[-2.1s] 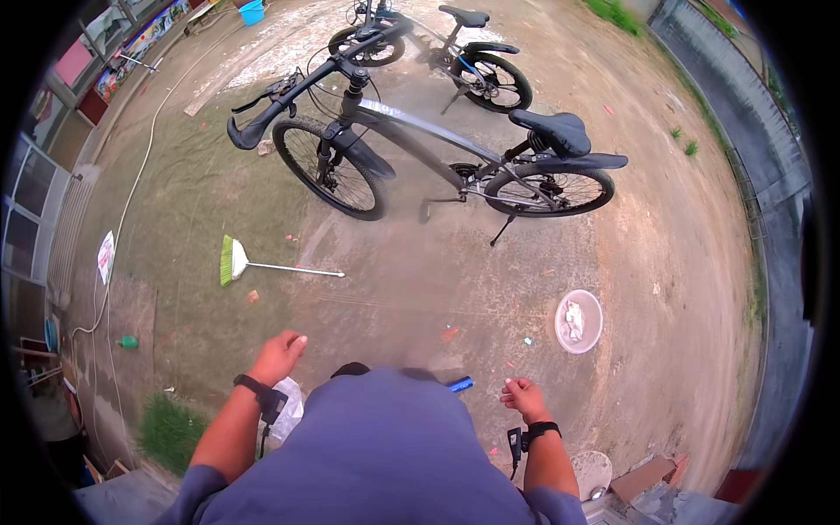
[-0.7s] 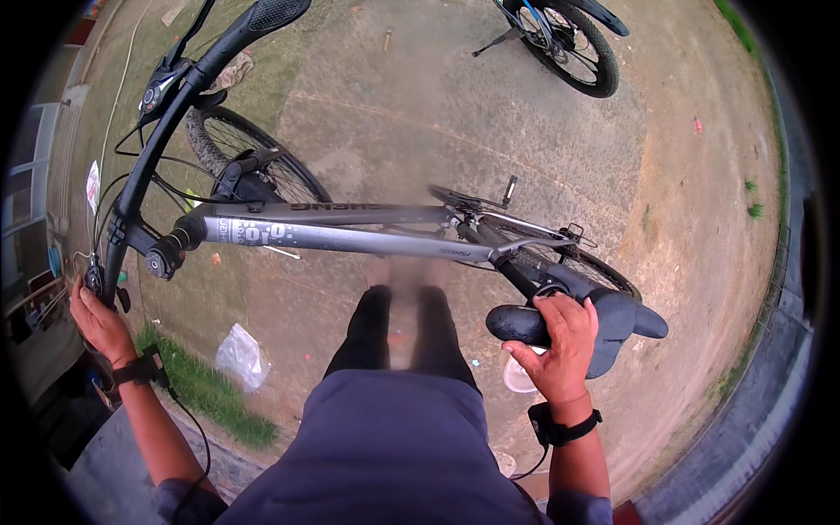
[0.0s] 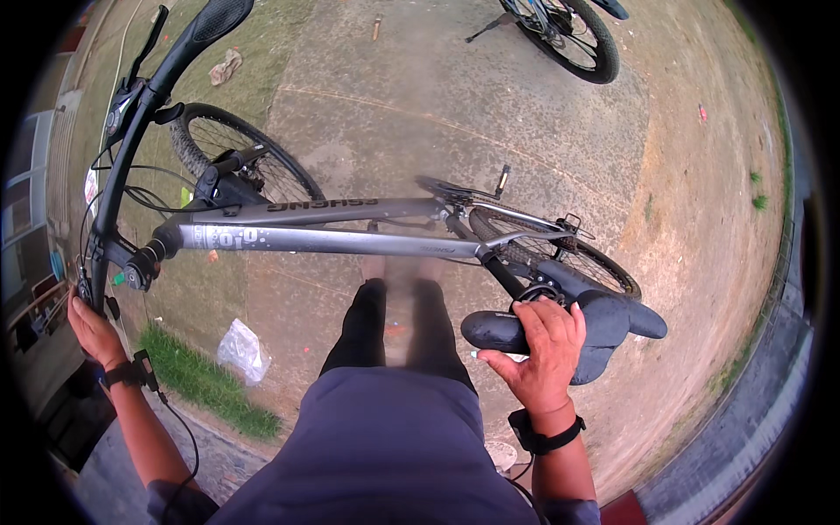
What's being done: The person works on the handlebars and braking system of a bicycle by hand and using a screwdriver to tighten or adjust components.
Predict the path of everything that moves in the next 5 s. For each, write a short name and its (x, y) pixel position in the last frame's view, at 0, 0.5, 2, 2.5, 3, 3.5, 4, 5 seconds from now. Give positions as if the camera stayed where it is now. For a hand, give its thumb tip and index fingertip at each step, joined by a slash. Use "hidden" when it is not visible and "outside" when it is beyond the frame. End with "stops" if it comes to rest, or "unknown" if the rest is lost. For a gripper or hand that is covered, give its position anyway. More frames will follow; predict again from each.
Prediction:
gray mountain bicycle: (335, 241) (308, 234) (218, 273) (210, 277) (222, 274) (222, 271) stops
left hand: (76, 300)/(72, 287) (91, 290)/(83, 284) (102, 305)/(90, 299) (125, 319)/(87, 299) (134, 312)/(85, 292) (127, 309)/(93, 300) (126, 307)/(94, 303) (123, 307)/(90, 307)
right hand: (475, 353)/(519, 307) (510, 340)/(543, 298) (103, 235)/(97, 234) (113, 265)/(90, 243) (132, 266)/(90, 242) (133, 264)/(90, 242) stops

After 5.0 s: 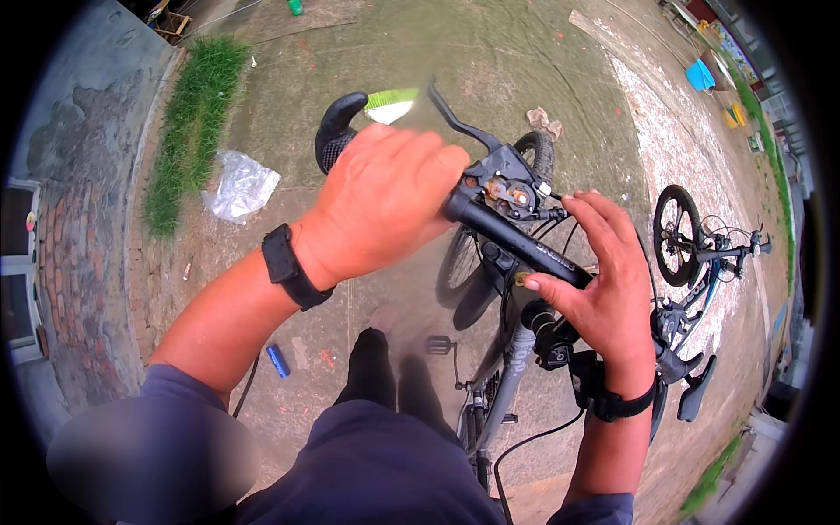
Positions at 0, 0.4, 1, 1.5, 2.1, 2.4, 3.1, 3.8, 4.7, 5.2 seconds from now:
gray mountain bicycle: (513, 374) (515, 372) (518, 368) (515, 364) (514, 366) (511, 367) (502, 362) (499, 366) (523, 356) (568, 353)
left hand: (439, 211)/(462, 158) (442, 215)/(464, 160) (443, 212)/(486, 134) (431, 196)/(477, 148) (432, 193)/(473, 154) (443, 188)/(478, 150) (453, 190)/(483, 156) (447, 189)/(474, 160) (476, 172)/(498, 141) (517, 174)/(542, 148)
right hand: (534, 284)/(570, 202) (535, 283)/(572, 203) (537, 283)/(574, 200) (532, 279)/(573, 195) (536, 269)/(571, 202) (511, 244)/(546, 197) (512, 238)/(552, 211) (509, 241)/(548, 209) (533, 218)/(570, 183) (608, 279)/(643, 263)

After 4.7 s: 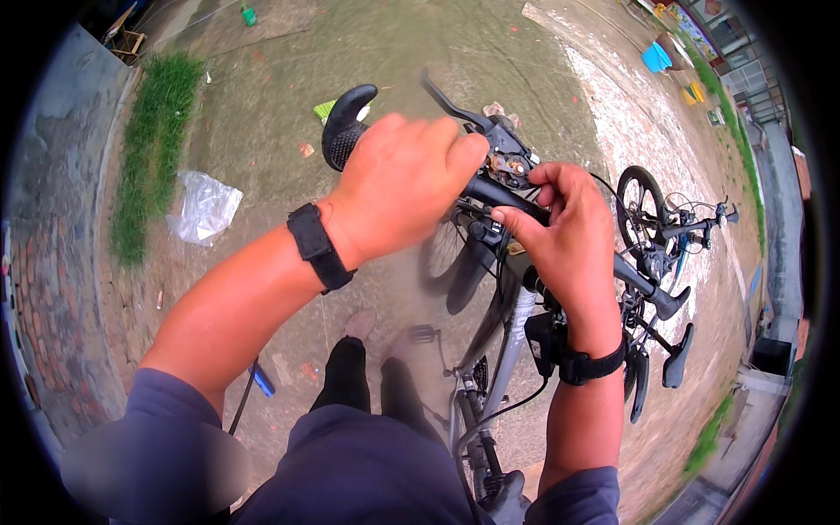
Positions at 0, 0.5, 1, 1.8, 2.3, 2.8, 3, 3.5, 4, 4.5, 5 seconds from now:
gray mountain bicycle: (509, 348) (550, 340) (554, 362) (561, 358) stops
left hand: (447, 180)/(468, 150) (486, 178)/(510, 153) (485, 184)/(520, 157) (487, 189)/(521, 161) (493, 213)/(529, 164) (490, 198)/(530, 164) (484, 186)/(520, 161) (483, 186)/(514, 163) (482, 186)/(512, 160) (477, 185)/(508, 160) (482, 189)/(507, 167)
right hand: (505, 219)/(538, 183) (580, 267)/(612, 249) (590, 377)/(608, 371) (542, 438)/(552, 436) (541, 438)/(550, 435) (543, 438)/(550, 436) (542, 439)/(549, 437) (543, 438)/(550, 436) (543, 439)/(550, 436) (551, 432)/(564, 426) (603, 209)/(601, 184)

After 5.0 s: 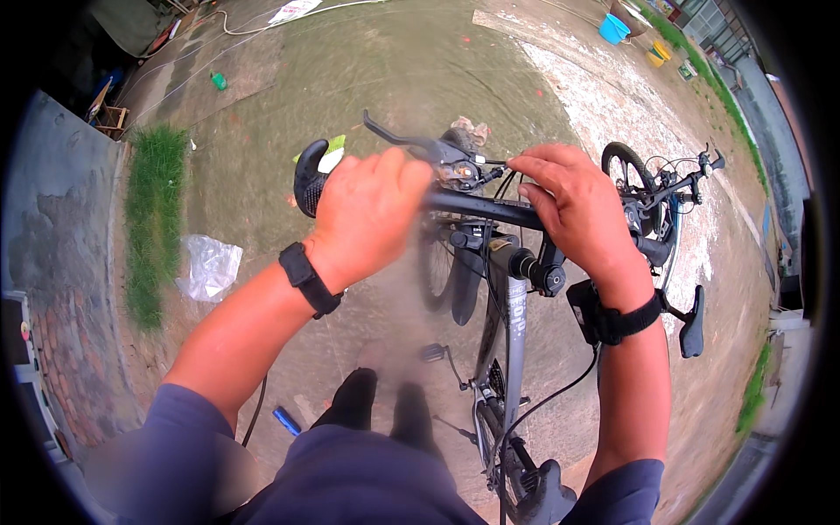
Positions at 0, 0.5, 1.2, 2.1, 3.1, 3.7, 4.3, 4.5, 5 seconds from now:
gray mountain bicycle: (514, 341) (509, 336) (507, 328) (499, 323) (479, 320) (466, 319) stops
left hand: (408, 204)/(416, 179) (402, 204)/(409, 180) (410, 229)/(411, 173) (396, 223)/(394, 176) (371, 227)/(362, 179) (382, 241)/(365, 173) (386, 240)/(363, 173) (387, 239)/(362, 173) (390, 234)/(366, 171)
right hand: (529, 190)/(518, 166) (500, 179)/(493, 167) (495, 177)/(491, 166) (481, 180)/(484, 161) (454, 181)/(448, 165) (458, 174)/(458, 166) (452, 182)/(448, 162) stops

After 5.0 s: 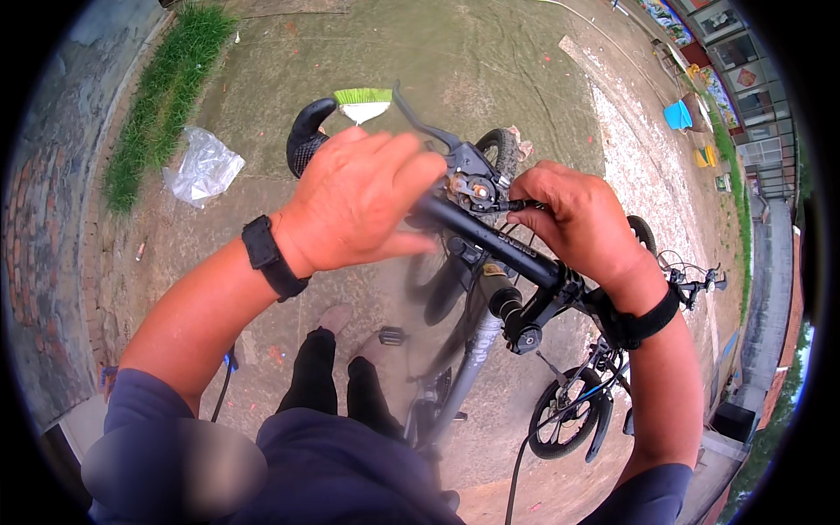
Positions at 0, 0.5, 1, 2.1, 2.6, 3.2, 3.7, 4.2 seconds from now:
gray mountain bicycle: (475, 361) (480, 359) (497, 387) (496, 403) stops
left hand: (425, 243)/(437, 171) (433, 245)/(438, 170) (459, 216)/(437, 176) (508, 211)/(500, 194) stops
right hand: (517, 218)/(519, 201) (519, 215)/(518, 200) (557, 256)/(564, 241) (549, 247)/(548, 249) (549, 246)/(549, 250) unknown

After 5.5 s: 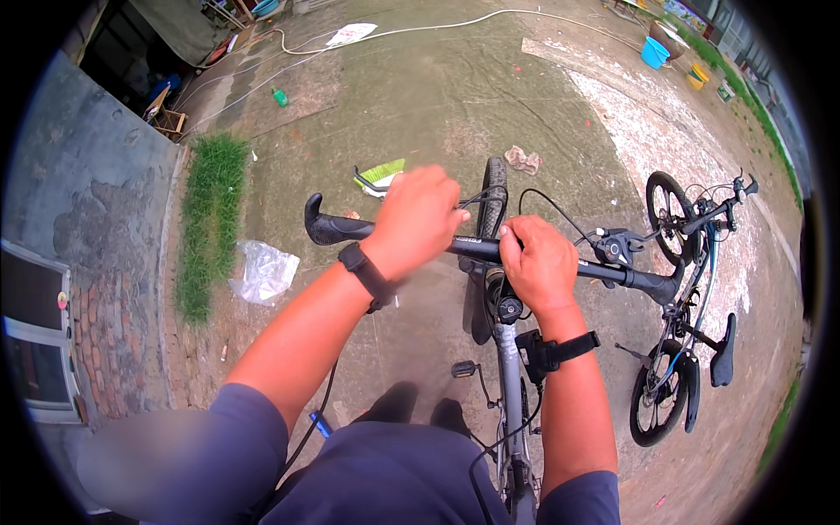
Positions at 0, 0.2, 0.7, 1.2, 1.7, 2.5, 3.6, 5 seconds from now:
gray mountain bicycle: (509, 378) (509, 378) (509, 378) (509, 378) (508, 376) (493, 366) (488, 347) (505, 336)
left hand: (462, 219)/(448, 210) (461, 221)/(447, 212) (461, 217)/(449, 211) (460, 220)/(448, 211) (454, 234)/(451, 193) (396, 246)/(384, 185) (405, 250)/(388, 177) (418, 225)/(409, 165)
right hand: (505, 231)/(509, 233) (505, 232)/(509, 233) (505, 232)/(510, 233) (505, 232)/(509, 232) (507, 231)/(510, 232) (518, 231)/(519, 232) (522, 227)/(523, 229) (547, 214)/(548, 215)

